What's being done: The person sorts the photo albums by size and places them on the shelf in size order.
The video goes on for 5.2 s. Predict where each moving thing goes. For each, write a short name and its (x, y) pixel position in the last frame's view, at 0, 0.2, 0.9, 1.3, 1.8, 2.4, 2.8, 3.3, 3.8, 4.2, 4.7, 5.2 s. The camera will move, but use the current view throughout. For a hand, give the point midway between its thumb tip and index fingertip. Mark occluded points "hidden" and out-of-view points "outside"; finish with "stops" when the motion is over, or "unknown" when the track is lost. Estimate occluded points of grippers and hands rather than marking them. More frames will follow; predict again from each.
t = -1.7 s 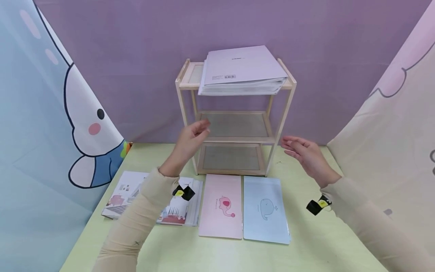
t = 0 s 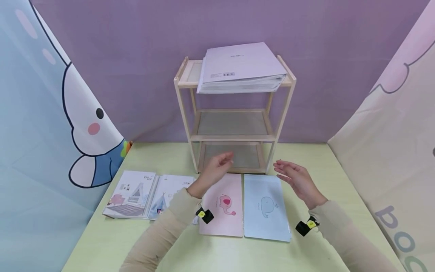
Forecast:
left hand: (232, 158) (234, 162) (242, 180) (245, 184) (245, 188) (246, 192) (248, 192) (249, 192) (247, 191) (246, 191) (244, 191) (244, 195)
right hand: (277, 166) (277, 169) (281, 182) (283, 188) (283, 192) (285, 197) (283, 200) stops

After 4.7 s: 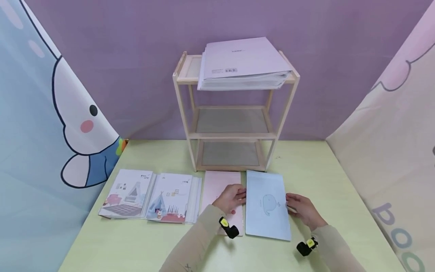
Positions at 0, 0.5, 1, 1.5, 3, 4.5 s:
blue whale photo album: (267, 204) (267, 203) (268, 204) (267, 203) (256, 200) (247, 183)
left hand: (244, 190) (244, 194) (245, 192) (246, 192) (233, 192) (221, 177)
right hand: (286, 199) (285, 199) (286, 200) (285, 201) (275, 196) (269, 178)

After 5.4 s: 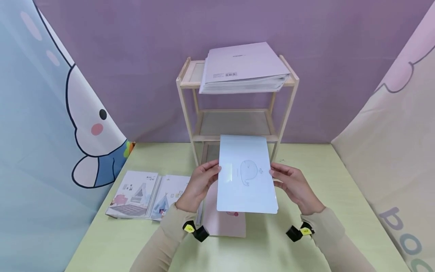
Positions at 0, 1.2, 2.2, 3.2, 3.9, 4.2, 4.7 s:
blue whale photo album: (246, 172) (245, 148) (245, 134) (244, 125) (246, 122) stops
left hand: (219, 165) (219, 143) (220, 129) (223, 122) (226, 120) (228, 119) (231, 120)
right hand: (269, 168) (266, 144) (266, 130) (259, 123) (255, 122) (258, 120) (259, 116)

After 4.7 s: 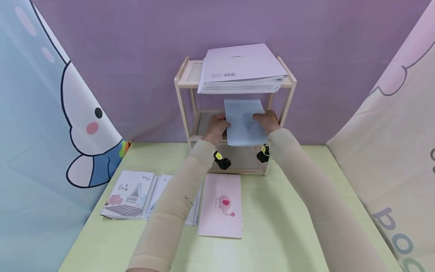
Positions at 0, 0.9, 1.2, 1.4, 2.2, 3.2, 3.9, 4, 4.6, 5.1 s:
left hand: (228, 121) (232, 121) (232, 121) (231, 121) (231, 122) (230, 123) (220, 127) (219, 130) (208, 145) (202, 161)
right hand: (257, 116) (257, 117) (256, 117) (256, 118) (256, 124) (259, 120) (255, 130) (256, 133) (264, 147) (256, 164)

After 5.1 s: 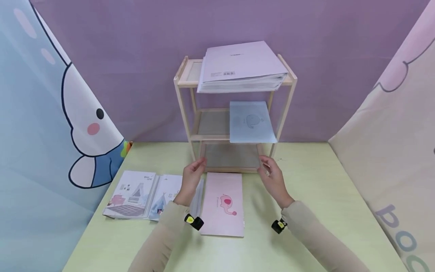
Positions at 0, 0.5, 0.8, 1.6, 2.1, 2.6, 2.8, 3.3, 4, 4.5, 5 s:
left hand: (203, 160) (201, 174) (200, 180) (203, 187) (203, 187) (203, 187) (203, 187) (204, 187) (207, 186) (209, 186) (211, 185)
right hand: (257, 163) (250, 178) (247, 186) (242, 193) (238, 194) (238, 193) (239, 192) (239, 192) (241, 193) stops

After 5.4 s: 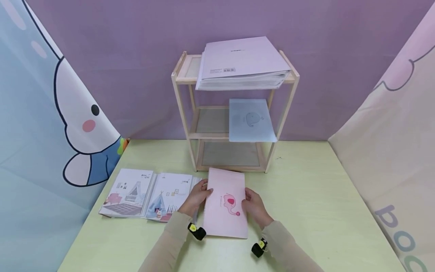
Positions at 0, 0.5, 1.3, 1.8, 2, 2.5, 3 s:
left hand: (210, 185) (208, 185) (209, 185) (209, 184) (210, 183) (208, 180) (205, 177)

